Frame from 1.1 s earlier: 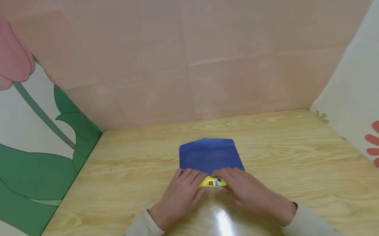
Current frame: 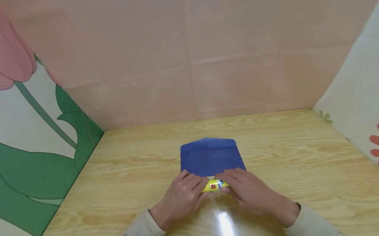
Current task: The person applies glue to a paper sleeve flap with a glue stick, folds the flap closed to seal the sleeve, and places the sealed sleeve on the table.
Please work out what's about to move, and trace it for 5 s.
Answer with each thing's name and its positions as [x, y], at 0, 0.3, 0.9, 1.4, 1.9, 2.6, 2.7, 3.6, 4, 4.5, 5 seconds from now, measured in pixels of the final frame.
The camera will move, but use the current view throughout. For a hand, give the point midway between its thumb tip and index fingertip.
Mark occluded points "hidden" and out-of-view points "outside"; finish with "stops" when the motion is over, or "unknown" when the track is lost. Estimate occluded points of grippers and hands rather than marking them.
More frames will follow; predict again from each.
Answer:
yellow glue stick: [219, 184] [219, 185] [218, 182] [219, 180] [221, 178] [221, 178] [222, 178] [222, 180] [222, 179] [223, 176] [217, 183]
yellow glue stick cap: [205, 187] [206, 188] [203, 184] [201, 181] [201, 180] [190, 182] [186, 180] [169, 168] stops
left hand: [216, 187] [216, 186] [213, 183] [212, 181] [210, 180] [200, 183] [195, 181] [174, 168] [177, 165] [203, 176] [220, 184]
right hand: [225, 183] [226, 185] [225, 181] [226, 179] [227, 179] [227, 179] [228, 178] [229, 181] [229, 180] [229, 177] [221, 182]

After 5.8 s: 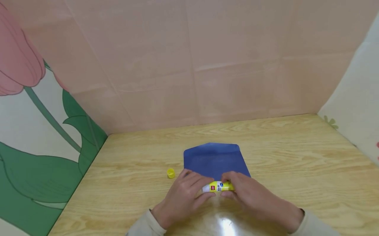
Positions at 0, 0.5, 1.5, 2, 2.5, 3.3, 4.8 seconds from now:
yellow glue stick: [219, 187] [216, 181] [216, 181] [217, 183] [217, 182] stops
left hand: [222, 189] [218, 184] stops
right hand: [228, 189] [232, 182] [232, 179] [238, 182] [237, 180] [235, 178] [236, 184]

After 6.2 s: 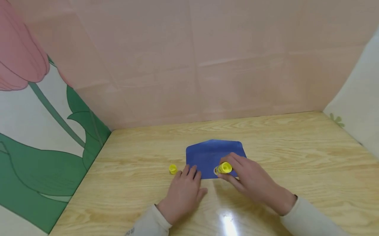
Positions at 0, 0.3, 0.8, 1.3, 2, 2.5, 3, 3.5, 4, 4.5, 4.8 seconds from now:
yellow glue stick: [223, 168] [209, 153] [192, 151] [193, 152] [207, 151] [227, 150] [245, 148] [253, 146] [226, 145] [193, 152] [191, 152]
left hand: [211, 181] [211, 181] [212, 185] stops
right hand: [226, 170] [213, 155] [197, 154] [198, 155] [212, 154] [234, 153] [251, 152] [259, 150] [232, 149] [198, 155] [196, 156]

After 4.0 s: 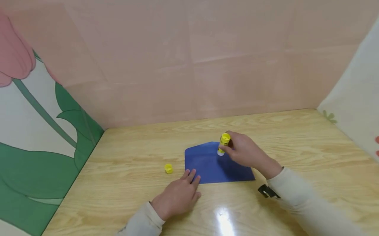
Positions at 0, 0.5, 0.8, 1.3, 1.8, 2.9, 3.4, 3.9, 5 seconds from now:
yellow glue stick: [223, 144] [189, 151] [187, 151] [191, 151] [205, 151] [237, 147] [246, 146] [233, 146] [190, 152]
right hand: [229, 148] [195, 154] [193, 155] [197, 155] [211, 154] [244, 152] [252, 150] [238, 151] [195, 157]

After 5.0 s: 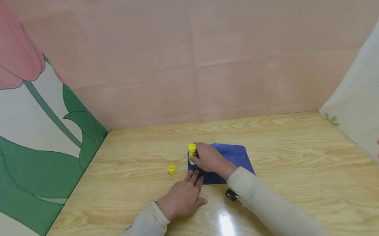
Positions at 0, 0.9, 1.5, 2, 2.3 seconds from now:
yellow glue stick: [192, 153] [218, 152] [237, 150] [251, 149] [243, 140]
right hand: [198, 158] [224, 156] [244, 156] [257, 154] [247, 147]

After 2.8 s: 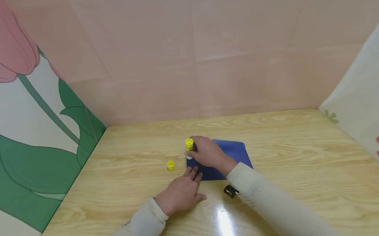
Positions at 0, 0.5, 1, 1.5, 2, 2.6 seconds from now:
yellow glue stick: [189, 148] [190, 149] [203, 148] [220, 146] [245, 143] [240, 142]
right hand: [195, 152] [196, 152] [209, 152] [227, 149] [250, 148] [245, 147]

